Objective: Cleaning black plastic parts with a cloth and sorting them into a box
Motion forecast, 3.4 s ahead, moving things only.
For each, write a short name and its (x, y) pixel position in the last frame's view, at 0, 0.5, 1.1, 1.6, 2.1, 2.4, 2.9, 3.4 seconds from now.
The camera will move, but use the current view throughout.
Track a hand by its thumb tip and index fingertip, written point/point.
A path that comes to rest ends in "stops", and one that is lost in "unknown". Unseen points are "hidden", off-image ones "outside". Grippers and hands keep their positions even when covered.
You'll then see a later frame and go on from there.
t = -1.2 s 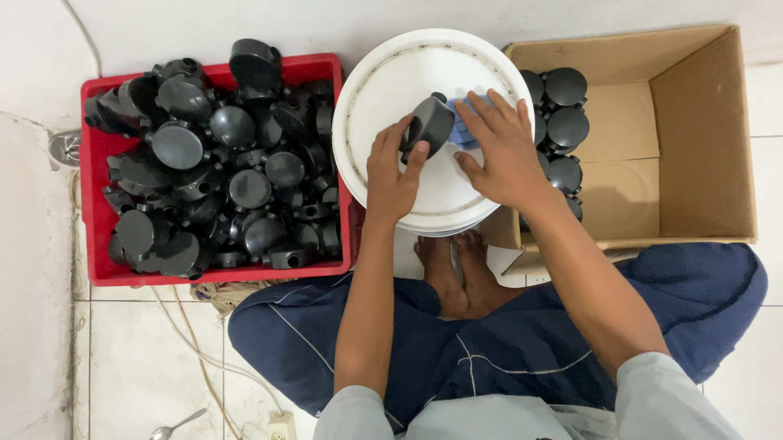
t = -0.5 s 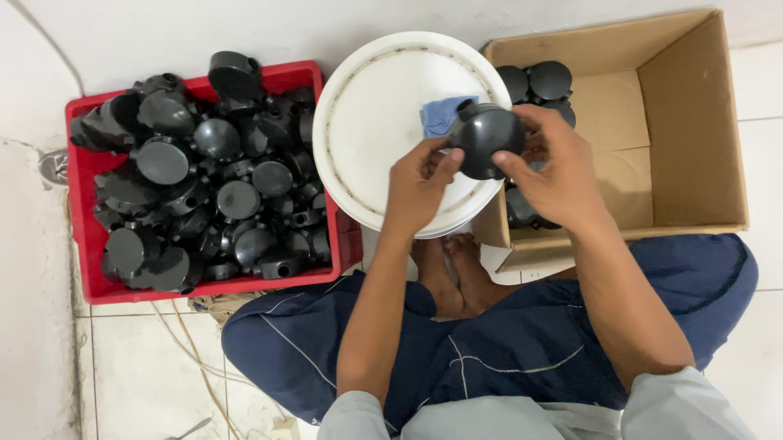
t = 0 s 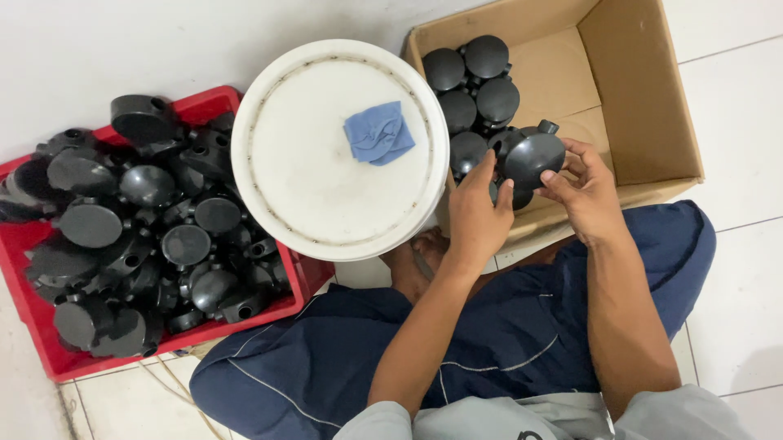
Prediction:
round black plastic junction box: (533, 159) (523, 147) (514, 141) stops
left hand: (506, 180)/(492, 148) (518, 178)/(501, 161) (521, 170)/(499, 158) (521, 172)/(500, 166) (518, 178)/(499, 167) (517, 176)/(497, 160) (520, 176)/(501, 158) (513, 185)/(501, 165)
right hand: (544, 173)/(557, 141) (534, 151)/(544, 138) (523, 146)/(530, 134) (521, 144)/(530, 140) (520, 149)/(530, 140) (516, 147)/(528, 139) (518, 143)/(527, 151) (519, 142)/(527, 154)

